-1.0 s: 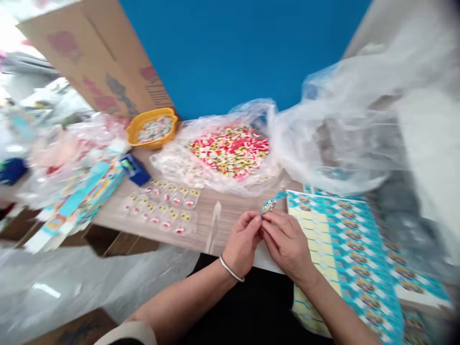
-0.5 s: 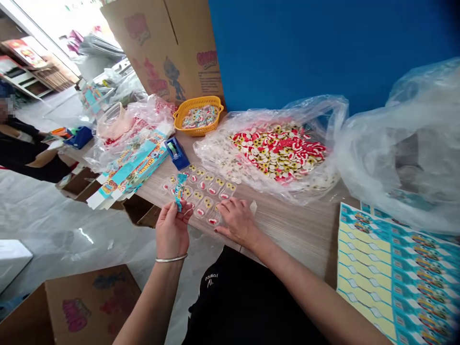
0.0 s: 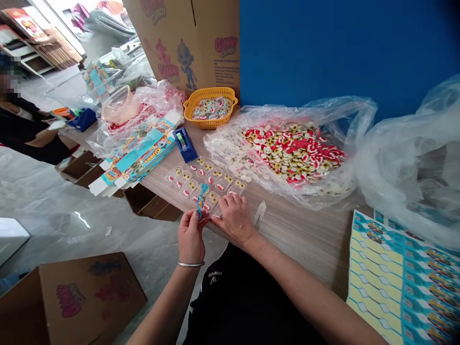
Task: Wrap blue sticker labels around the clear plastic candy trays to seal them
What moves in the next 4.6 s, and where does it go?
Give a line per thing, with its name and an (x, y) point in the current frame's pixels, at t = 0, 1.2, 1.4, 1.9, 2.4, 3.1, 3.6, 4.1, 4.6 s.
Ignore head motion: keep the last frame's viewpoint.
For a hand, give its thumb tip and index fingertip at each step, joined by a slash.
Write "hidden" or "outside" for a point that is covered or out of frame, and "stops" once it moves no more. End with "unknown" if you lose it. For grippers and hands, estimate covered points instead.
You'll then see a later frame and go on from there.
clear plastic candy tray: (218, 212) (282, 245) (282, 244) (282, 244) (279, 243) (257, 251) (258, 248) (321, 263) (317, 251)
blue sticker label: (201, 199) (275, 219) (293, 244) (281, 248) (277, 242) (253, 250) (256, 244) (311, 255) (309, 245)
left hand: (199, 212)/(199, 213) (264, 226)/(265, 228) (281, 241)/(280, 246) (277, 242)/(272, 228) (273, 236)/(269, 230) (248, 257)/(242, 256) (256, 245)/(251, 247) (320, 258)/(310, 263) (317, 248)/(306, 247)
right hand: (212, 219)/(220, 204) (291, 245)/(298, 235) (301, 247)/(303, 227) (292, 253)/(289, 245) (288, 247)/(285, 233) (266, 253)/(261, 237) (274, 250)/(272, 239) (324, 257)/(314, 260) (325, 248)/(309, 248)

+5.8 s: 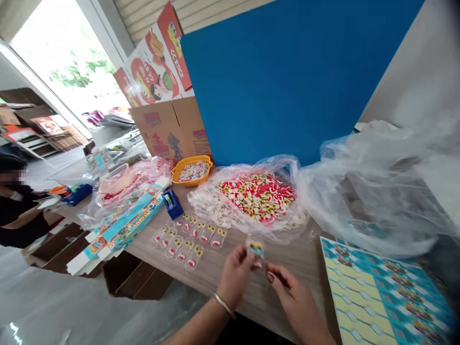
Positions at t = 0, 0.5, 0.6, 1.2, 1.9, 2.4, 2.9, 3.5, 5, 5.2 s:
clear plastic candy tray: (194, 258) (194, 258) (194, 258) (194, 258) (194, 258) (194, 258) (194, 258) (195, 257) (270, 283) (270, 283)
blue sticker label: (342, 252) (342, 252) (342, 252) (342, 252) (336, 262) (335, 259) (307, 247) (157, 260) (269, 296) (268, 292)
blue and yellow sticker sheet: (381, 302) (381, 302) (381, 302) outside outside outside (386, 322) stops
left hand: (259, 250)/(257, 251) (257, 203)/(255, 202) (302, 253)/(295, 243) (351, 275)/(340, 272) (345, 274)/(341, 271) (334, 283)/(346, 284) (309, 260)/(308, 265) (156, 262)/(158, 263) (264, 285)/(262, 293) (264, 280)/(261, 267)
right hand: (268, 276)/(265, 270) (387, 297)/(381, 292) (397, 306)/(388, 300) (353, 272)/(344, 267) (344, 264)/(341, 268) (367, 260)/(362, 264) (310, 282)/(298, 268) (192, 270)/(197, 246) (282, 297)/(282, 292) (282, 293)/(282, 289)

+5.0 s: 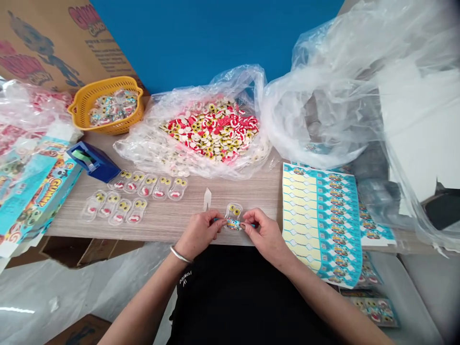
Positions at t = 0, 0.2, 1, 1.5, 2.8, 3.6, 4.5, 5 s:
clear plastic candy tray: (234, 217) (234, 217) (226, 225) (200, 252) (187, 206) (230, 201) (112, 118) hidden
blue sticker label: (234, 223) (233, 220) (225, 223) (199, 251) (189, 207) (229, 203) (112, 119) hidden
blue and yellow sticker sheet: (318, 220) (318, 220) (318, 220) (318, 220) (318, 220) (318, 220) (318, 220) (329, 238)
left hand: (227, 220)/(226, 226) (227, 216)/(224, 205) (215, 226)/(202, 234) (202, 245)/(201, 248) (196, 204)/(187, 205) (216, 202)/(214, 204) (120, 111)/(132, 127) (336, 184)/(324, 178)
right hand: (244, 224)/(244, 220) (243, 220)/(244, 217) (235, 224)/(232, 213) (211, 245)/(210, 229) (208, 176)/(209, 184) (234, 201)/(233, 205) (208, 219)/(201, 202) unknown

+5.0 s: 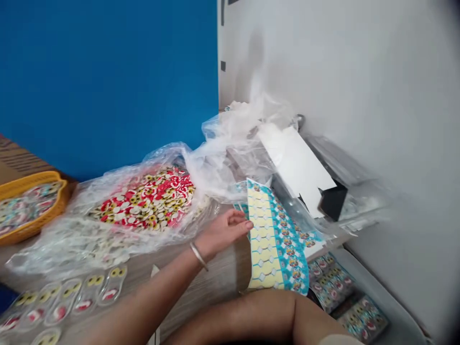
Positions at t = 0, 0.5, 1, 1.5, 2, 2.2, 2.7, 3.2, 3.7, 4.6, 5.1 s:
clear plastic candy tray: (112, 287) (112, 287) (112, 287) (112, 287) (112, 287) (112, 287) (112, 287) (112, 287) (111, 291) (175, 301) (184, 295)
blue sticker label: hidden hidden (234, 236) (228, 238) (233, 218) (254, 211) (277, 222) (172, 260) outside (165, 272) (174, 268)
blue and yellow sticker sheet: (274, 270) (287, 284) (274, 274) (271, 276) (254, 269) (255, 266) (268, 249) stops

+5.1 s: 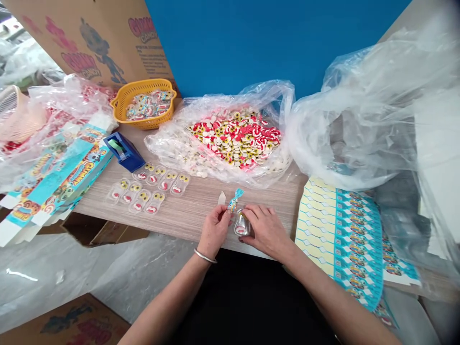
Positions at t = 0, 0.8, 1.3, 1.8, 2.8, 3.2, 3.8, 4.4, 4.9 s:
clear plastic candy tray: (242, 223) (243, 222) (243, 222) (243, 224) (211, 239) (239, 248) (250, 229) (265, 234) (249, 226)
blue sticker label: (234, 200) (246, 234) (244, 222) (240, 221) (211, 238) (237, 244) (246, 226) (261, 232) (248, 224)
left hand: (233, 211)/(235, 211) (245, 234)/(242, 243) (240, 218)/(236, 213) (237, 221)/(226, 219) (211, 238)/(211, 240) (238, 243)/(238, 250) (253, 229)/(250, 228) (248, 228)/(245, 231) (244, 225)/(246, 222)
right hand: (242, 237)/(241, 214) (255, 232)/(254, 229) (255, 223)/(255, 221) (251, 224)/(246, 212) (229, 240)/(230, 234) (247, 247)/(248, 248) (264, 225)/(257, 228) (271, 233)/(264, 236) (251, 225)/(245, 225)

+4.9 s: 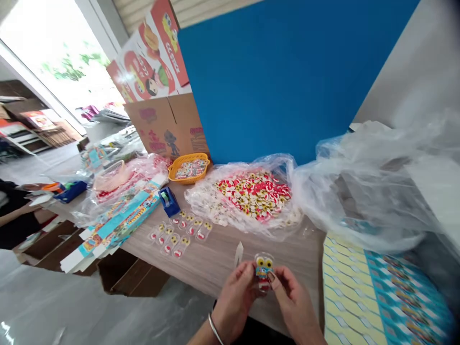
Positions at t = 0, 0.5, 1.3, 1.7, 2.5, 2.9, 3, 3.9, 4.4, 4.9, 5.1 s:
blue and yellow sticker sheet: (377, 302) (377, 302) (321, 303) (314, 326) outside (365, 301) (368, 292) (363, 284) (358, 275) (361, 283) (366, 286)
crumpled empty clear plastic bag: (356, 192) (356, 192) (356, 192) (356, 192) (356, 192) (356, 192) (356, 192) (371, 166) (380, 171) stops
left hand: (258, 271)/(261, 271) (215, 171)/(212, 173) (310, 259)/(316, 239) (366, 300)/(396, 301) (325, 299)/(320, 281) (344, 259)/(332, 249) (344, 249)/(333, 243) (328, 286)/(312, 269) (319, 284)/(308, 273) (315, 318)/(304, 312) (322, 323)/(312, 319)
right hand: (265, 274)/(261, 275) (363, 305)/(357, 296) outside (391, 329)/(389, 336) outside (425, 329)/(409, 320) (419, 313)/(409, 304) (343, 201)/(353, 191) (353, 278)/(343, 266) (336, 314)/(329, 302) (322, 321)/(312, 315)

